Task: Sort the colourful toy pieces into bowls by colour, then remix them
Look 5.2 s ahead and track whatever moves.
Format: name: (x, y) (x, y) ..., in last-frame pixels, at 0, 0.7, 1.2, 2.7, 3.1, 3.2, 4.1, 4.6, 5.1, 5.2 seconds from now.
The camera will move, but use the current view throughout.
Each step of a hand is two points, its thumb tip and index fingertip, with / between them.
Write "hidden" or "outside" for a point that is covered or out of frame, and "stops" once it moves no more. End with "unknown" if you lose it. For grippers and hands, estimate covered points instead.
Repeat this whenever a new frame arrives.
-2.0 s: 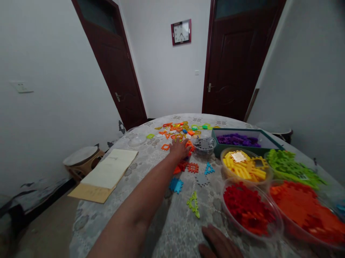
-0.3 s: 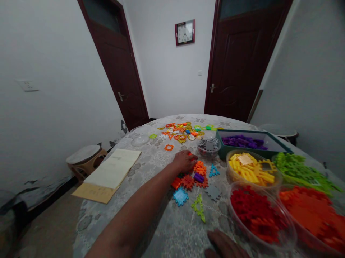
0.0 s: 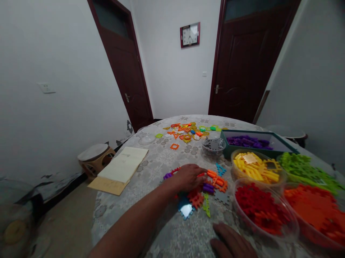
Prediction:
blue triangle piece: (221, 170) (221, 170) (221, 170) (221, 170) (221, 177) (218, 179) (168, 176) (176, 180) stops
purple ridged piece: (208, 188) (215, 202) (215, 202) (215, 202) (215, 202) (215, 202) (203, 207) hidden hidden hidden
orange square piece: (196, 199) (202, 235) (202, 235) (202, 235) (202, 235) (202, 235) (196, 226) (195, 205) (190, 202) (189, 202)
orange square frame: (174, 147) (182, 151) (197, 181) hidden hidden hidden hidden hidden hidden hidden
left hand: (206, 178)/(208, 172) (182, 157)/(181, 155) (197, 186)/(198, 186) (216, 190)/(222, 175) (224, 184)/(224, 176) (220, 183)/(221, 173) (164, 173)/(167, 170) (173, 178)/(176, 174) stops

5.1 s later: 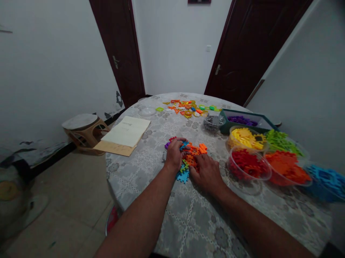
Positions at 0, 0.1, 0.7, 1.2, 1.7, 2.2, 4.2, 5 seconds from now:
blue triangle piece: (184, 145) (184, 146) (187, 144) (186, 145) (183, 145) (194, 149) hidden hidden
orange square piece: (192, 162) (192, 162) (191, 160) (192, 161) (193, 160) (214, 151) (199, 156) (246, 145)
left hand: (183, 143)/(185, 140) (183, 142)/(185, 140) (185, 142)/(186, 140) (183, 141)/(184, 139) (178, 140)/(181, 138) (190, 142)/(192, 143) (193, 144)/(193, 146) (196, 143)/(198, 146)
right hand: (192, 166)/(193, 159) (192, 166)/(192, 159) (191, 166)/(189, 156) (192, 166)/(192, 155) (192, 164)/(194, 157) (207, 148)/(209, 146) (207, 151)/(203, 152) (253, 146)/(247, 139)

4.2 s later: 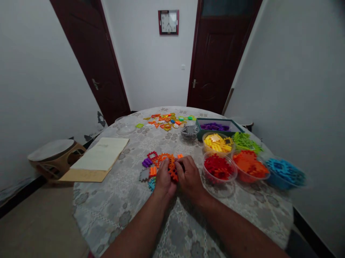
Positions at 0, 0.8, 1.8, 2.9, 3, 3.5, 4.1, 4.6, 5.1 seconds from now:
blue triangle piece: hidden hidden hidden (183, 169) (183, 170) (184, 170) (187, 167) (186, 170) (191, 166)
purple ridged piece: hidden (177, 169) (187, 179) (192, 174) (192, 175) (194, 176) (202, 166) hidden hidden
orange square piece: (172, 170) (209, 152) hidden hidden hidden hidden hidden hidden hidden
red ridged piece: hidden (174, 178) (180, 183) (180, 184) (180, 184) (181, 186) (179, 180) stops
left hand: (169, 158)/(169, 160) (171, 157)/(173, 159) (186, 163)/(187, 166) (191, 172)/(188, 163) (192, 173)/(188, 163) (192, 174)/(189, 163) (187, 166)/(185, 161) (180, 161)/(185, 162) (184, 163)/(189, 165)
right hand: (178, 164)/(175, 165) (215, 153)/(212, 146) (203, 162)/(200, 157) (253, 159)/(250, 158) (252, 159)/(250, 159) (204, 174)/(200, 165) (205, 162)/(202, 165) (203, 147)/(199, 142) (199, 168)/(195, 168)

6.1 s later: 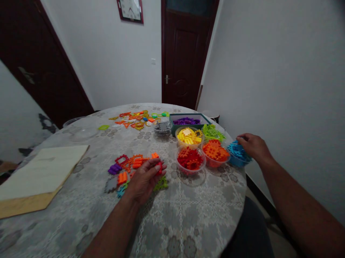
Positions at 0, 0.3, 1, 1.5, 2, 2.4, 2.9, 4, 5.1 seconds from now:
lime green triangle piece: (162, 184) (162, 184) (162, 184) (162, 184) (162, 184) (163, 188) (151, 200) (159, 167) (260, 147)
light blue square piece: hidden hidden hidden (133, 203) (133, 203) (133, 203) (134, 200) (152, 159) (242, 147)
lime green square frame: hidden hidden hidden (131, 191) (131, 191) (135, 187) (127, 187) (138, 161) (142, 162)
teal square frame: (122, 190) (122, 190) (122, 190) (122, 190) hidden hidden hidden (141, 168) (144, 167)
red ridged piece: (160, 168) (160, 169) (179, 162) hidden hidden hidden hidden hidden hidden
left hand: (162, 167)/(159, 161) (161, 167)/(158, 162) (163, 167)/(162, 160) (107, 159)/(104, 157) (134, 191)/(122, 173) (139, 194)/(130, 176) (134, 190)/(132, 182) (146, 157)/(142, 155) (149, 160)/(147, 157)
right hand: (239, 139)/(238, 139) (228, 141)/(226, 141) (179, 167)/(175, 159) (186, 175)/(180, 169) (169, 190)/(158, 183) (165, 192)/(163, 187) (155, 203)/(150, 199) (159, 168)/(156, 163) (251, 149)/(250, 151)

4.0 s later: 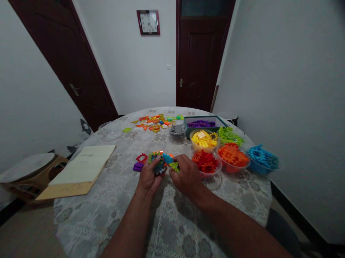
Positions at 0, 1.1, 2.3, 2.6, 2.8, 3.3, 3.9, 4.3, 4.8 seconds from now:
lime green triangle piece: (175, 166) (287, 152) (230, 131) hidden hidden hidden hidden hidden hidden
light blue square piece: (168, 158) (264, 151) hidden hidden hidden hidden hidden hidden hidden
lime green square frame: (156, 160) (159, 161) (162, 161) (162, 162) (165, 162) (167, 168) (166, 165) (170, 166) (170, 167)
teal square frame: (158, 166) (161, 166) (164, 168) (164, 168) (167, 170) (171, 172) stops
orange ridged piece: hidden hidden hidden hidden hidden (179, 162) (209, 137) (220, 139) (235, 144)
left hand: (162, 157)/(159, 155) (165, 160)/(163, 157) (169, 160)/(165, 158) (170, 161)/(167, 158) (171, 162)/(170, 158) (175, 169)/(177, 163) (173, 162)/(175, 160) (167, 159)/(174, 159) (167, 160)/(174, 160)
right hand: (174, 168)/(172, 163) (277, 154)/(275, 157) (232, 134)/(231, 129) (230, 130)/(228, 127) (220, 135)/(216, 132) (180, 165)/(174, 161) (212, 135)/(211, 135) (224, 138)/(222, 134) (239, 140)/(238, 141)

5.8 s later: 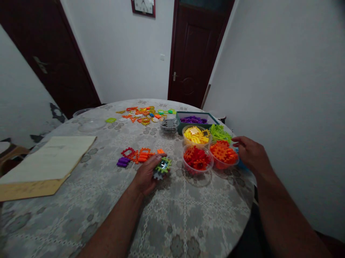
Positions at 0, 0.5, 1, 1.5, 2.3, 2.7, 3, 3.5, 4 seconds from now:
lime green square frame: (164, 166) (167, 172) (194, 142) (218, 122) hidden hidden hidden hidden hidden
teal square frame: (162, 170) (160, 162) (169, 162) (169, 162) (169, 162) (169, 159) (163, 165) (188, 159) (259, 146)
grey square piece: (158, 176) (159, 175) (160, 174) (155, 170) (152, 167) (148, 166) (150, 163) (155, 159) (161, 160)
left hand: (163, 158)/(166, 156) (168, 161)/(166, 157) (165, 164)/(166, 157) (157, 156)/(156, 154) (152, 154)/(153, 154) (143, 153)/(147, 153) (147, 159)/(150, 153) (155, 154)/(154, 153) (162, 156)/(159, 153)
right hand: (240, 147)/(232, 141) (168, 175)/(166, 165) (196, 142)/(194, 140) (222, 124)/(222, 122) (200, 137)/(197, 134) (171, 170)/(166, 158) (170, 170)/(166, 171) (192, 161)/(187, 151) (263, 146)/(261, 142)

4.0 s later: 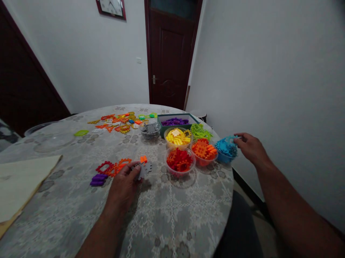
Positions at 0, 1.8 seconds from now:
grey square piece: (142, 171) (152, 144)
left hand: (143, 166)/(140, 163) (110, 168)/(116, 168)
right hand: (235, 139)/(234, 136) (157, 143)/(154, 139)

